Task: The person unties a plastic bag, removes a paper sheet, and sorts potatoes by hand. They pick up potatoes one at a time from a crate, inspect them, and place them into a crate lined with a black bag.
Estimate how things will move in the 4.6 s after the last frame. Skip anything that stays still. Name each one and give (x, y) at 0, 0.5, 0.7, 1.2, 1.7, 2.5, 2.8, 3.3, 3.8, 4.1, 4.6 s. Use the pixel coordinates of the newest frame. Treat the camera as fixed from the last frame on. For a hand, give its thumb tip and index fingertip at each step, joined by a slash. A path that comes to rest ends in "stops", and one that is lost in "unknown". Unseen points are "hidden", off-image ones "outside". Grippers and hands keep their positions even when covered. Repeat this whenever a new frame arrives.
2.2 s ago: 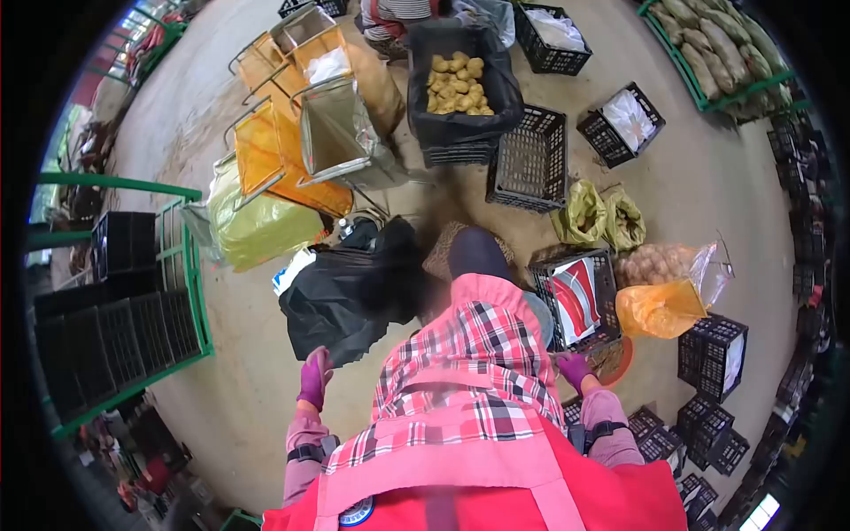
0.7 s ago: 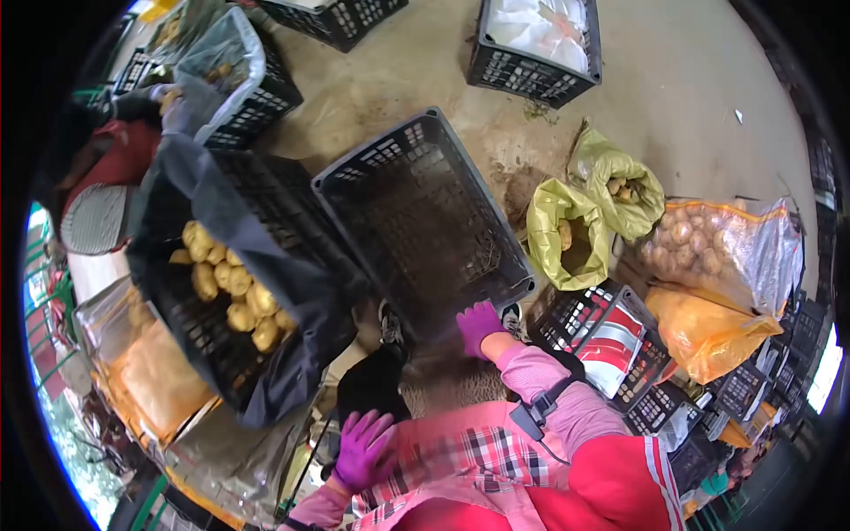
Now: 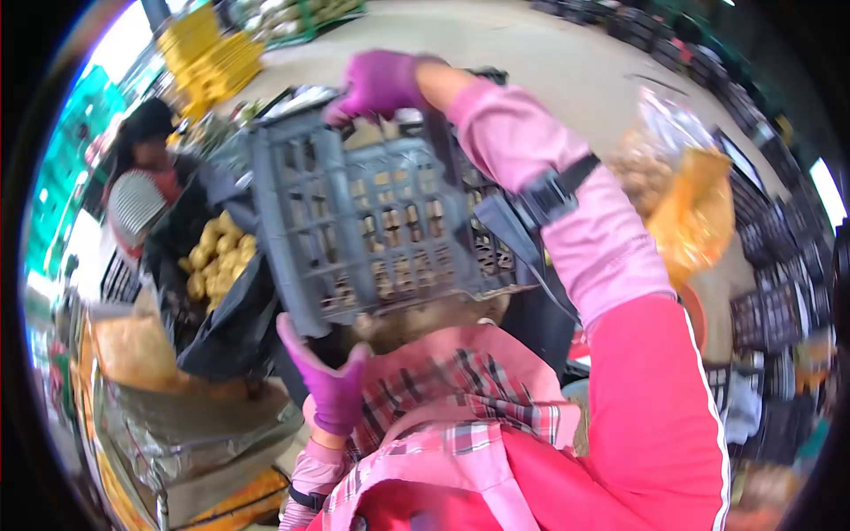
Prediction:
empty black plastic crate: (392, 212) (712, 349) (759, 371) (688, 344) (697, 287) stops
black plastic crate of potatoes: (440, 116) (440, 116) (440, 116) (440, 116) (440, 116) (423, 116) (430, 128) (401, 181) (411, 235) stops
white plastic bag with red tie: (436, 97) (436, 97) (436, 97) (436, 97) (436, 97) (436, 97) (436, 97) (436, 97) (436, 97) (436, 97) (402, 265)
left hand: (358, 348)/(288, 318) (598, 473)/(612, 392) (679, 419)/(695, 345) (485, 260)/(475, 212) (412, 255)/(408, 225) (353, 244)/(346, 233) (349, 252)/(347, 237) (326, 299)/(326, 265) (350, 299)/(345, 281) (398, 268)/(386, 256) (420, 224)/(416, 221)

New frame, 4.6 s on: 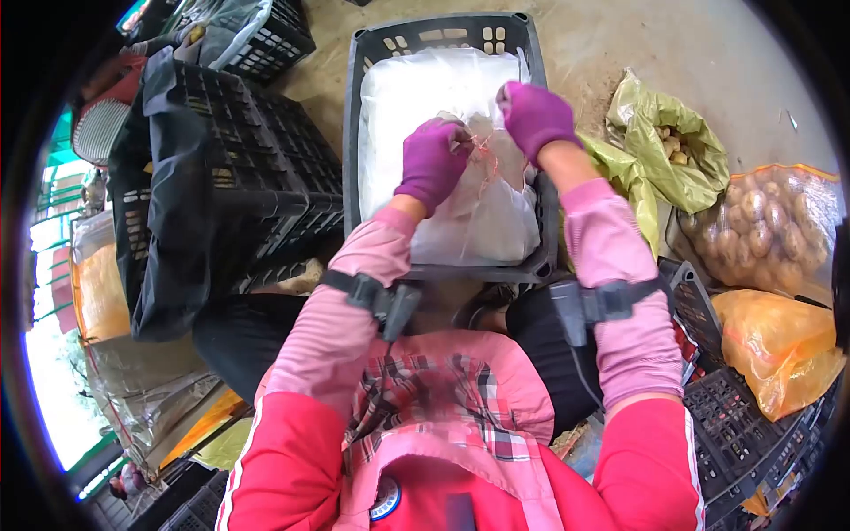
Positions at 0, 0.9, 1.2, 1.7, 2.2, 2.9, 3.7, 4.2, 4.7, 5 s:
white plastic bag with red tie: (449, 153) (442, 160) (443, 159) (447, 156) (446, 157) (437, 154) (467, 134) (460, 176) (441, 225) (457, 206)
left hand: (466, 145)/(460, 138) (459, 155)/(465, 144) (444, 164)/(453, 151) (425, 169)/(430, 160) (435, 152)/(440, 141) (477, 195)/(491, 190) (427, 170)/(441, 167) (405, 337)/(398, 333) (379, 405)/(372, 389) (337, 385)/(328, 363)
right hand: (506, 101)/(503, 99) (501, 162)/(513, 148) (494, 181)/(493, 194) (495, 136)/(499, 140) (541, 79)/(521, 100) (505, 118)/(517, 84) (444, 197)/(457, 171) (455, 347)/(466, 333) (446, 267)/(439, 199) (374, 319)/(356, 259)

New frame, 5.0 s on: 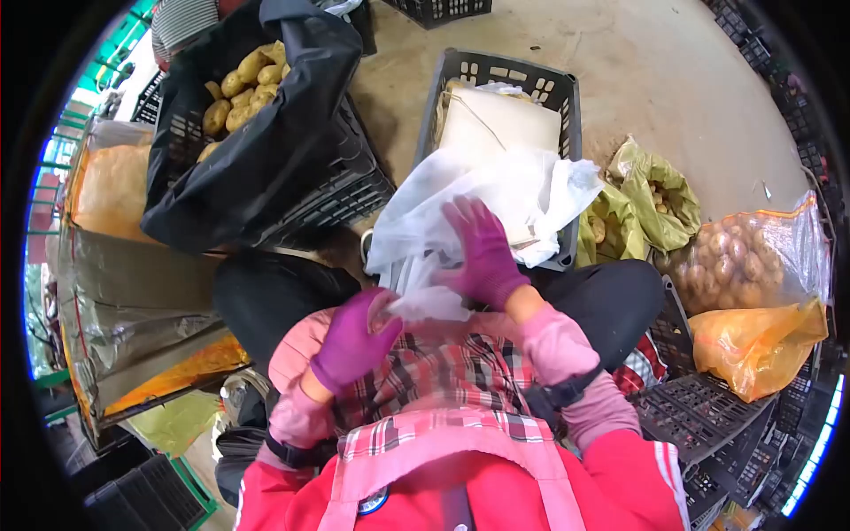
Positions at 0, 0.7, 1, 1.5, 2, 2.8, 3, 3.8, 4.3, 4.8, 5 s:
white plastic bag with red tie: (478, 219) (556, 355) (510, 293) (565, 276) (610, 267) (814, 348) hidden hidden hidden hidden hidden
white and red paper sheet: (498, 133) (498, 133) (498, 133) (498, 133) (498, 133) (498, 133) (487, 163) (482, 162) (482, 156) (511, 107) (524, 70)
left hand: (398, 319)/(394, 295) (548, 334)/(585, 305) (504, 275)/(517, 262) (499, 311)/(531, 274) (564, 233)/(606, 212) (477, 234)/(466, 197) (449, 197)/(422, 166) (446, 167)/(428, 153) (467, 239)/(466, 188) (464, 147)/(461, 127) (466, 59)/(470, 90)
right hand: (437, 269)/(439, 211) (568, 401)/(565, 377) (532, 307)/(548, 264) (586, 287)/(595, 232) (555, 270)/(582, 202) (799, 349)/(797, 353) (786, 342)/(785, 347) (819, 273)/(828, 279) (512, 215)/(550, 207) (556, 133)/(548, 105) (692, 229)/(718, 192)

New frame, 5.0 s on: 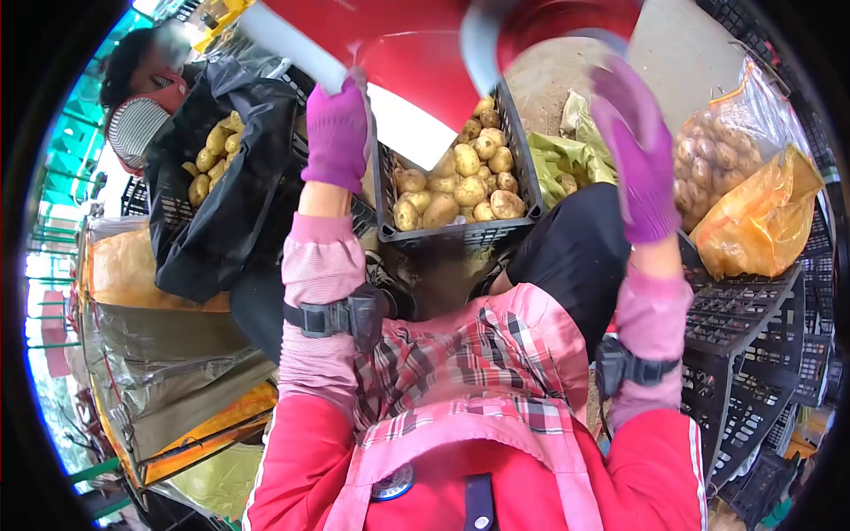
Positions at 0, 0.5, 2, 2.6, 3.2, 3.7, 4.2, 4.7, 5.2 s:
white and red paper sheet: (425, 60) (674, 232) (665, 284) (656, 269) stops
thin tan strip of straw: hidden hidden hidden hidden hidden (461, 66) (525, 52) (390, 208) (395, 175)
left hand: (354, 66)/(370, 90) (609, 222)/(628, 179) (633, 300)/(644, 263) (390, 211)/(387, 190) (372, 189)/(370, 174) (382, 199)/(378, 185) (462, 189)/(465, 188) (364, 120)/(380, 123) (406, 197)/(407, 183)
right hand: (595, 103)/(609, 63) (608, 326)/(637, 302) (648, 326)/(658, 311) (452, 155)/(452, 136) (394, 151)/(402, 150) (441, 79)/(437, 82) (495, 60)/(486, 59) (419, 168)/(409, 173) (422, 209)/(422, 210)

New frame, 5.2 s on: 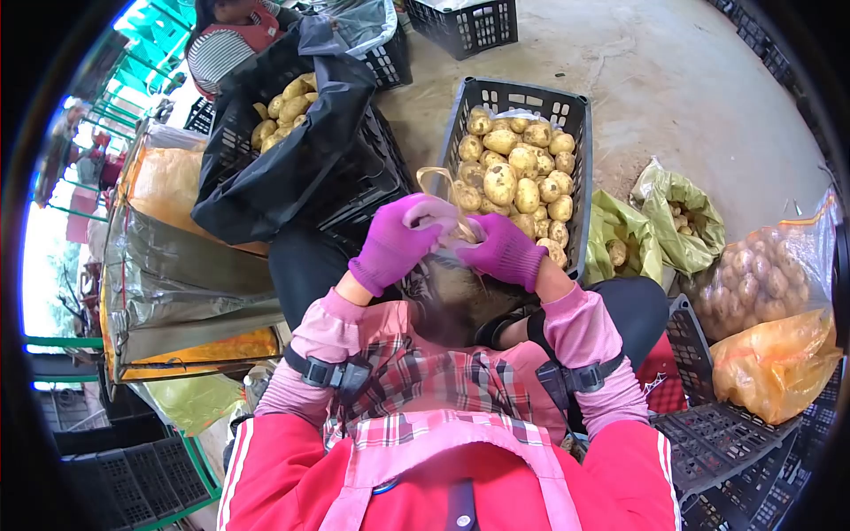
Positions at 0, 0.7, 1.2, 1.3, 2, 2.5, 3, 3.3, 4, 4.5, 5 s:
thin tan strip of straw: (441, 196) (707, 95) hidden hidden hidden hidden hidden hidden hidden hidden hidden
large oval yellow potato: (499, 183) (499, 183) (494, 179) (494, 179) (461, 192) (494, 176) (485, 164) (495, 171) (504, 163) (506, 160) (357, 139)
left hand: (443, 223)/(450, 209) (438, 230)/(434, 206) (452, 255)/(455, 233) (449, 253)/(450, 230) (453, 192)/(452, 180) (481, 182)/(466, 151) (473, 160)/(457, 133) (490, 169)/(477, 137) (477, 139)/(485, 130) (497, 152)/(491, 127) (380, 155)/(304, 104)
right hand: (455, 240)/(457, 239) (623, 78)/(631, 60) (486, 194)/(496, 159) (481, 193)/(493, 158) (462, 177)/(462, 160) (490, 168)/(503, 139) (503, 162)/(510, 131) (504, 166)/(513, 138) (520, 156)/(530, 124) (530, 153)/(535, 124) (511, 162)/(502, 153)

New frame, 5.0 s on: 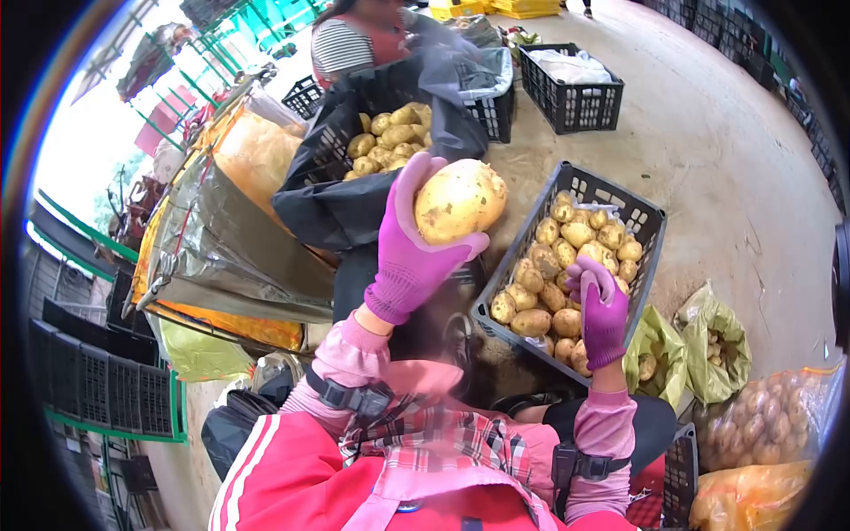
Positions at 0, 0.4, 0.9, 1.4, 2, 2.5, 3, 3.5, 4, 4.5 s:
large oval yellow potato: (460, 200) (361, 120) (344, 157) stops
small brownish potato: (568, 323) (568, 323) (532, 291) (486, 277) (110, 247) hidden hidden hidden hidden hidden
large round tan potato: (583, 357) (583, 357) hidden hidden hidden (564, 350) (560, 280) (578, 273) (587, 282) (589, 279)
left hand: (488, 241)/(432, 162) (361, 139)/(340, 121) (471, 264)/(478, 247) (471, 267)/(487, 260) (128, 250)/(114, 246) (474, 304)/(477, 274) (547, 288)/(535, 247) (541, 260)/(550, 268) (565, 296)/(559, 252) (571, 303)/(551, 245)
right hand: (589, 273)/(583, 260) (573, 280)/(570, 269) (523, 293)/(538, 270) (507, 272)/(511, 253) (558, 349)/(578, 309) (566, 338)/(582, 323) (567, 289)/(571, 260) (578, 281)/(588, 257) (596, 279)/(599, 255) (589, 279)/(595, 253)

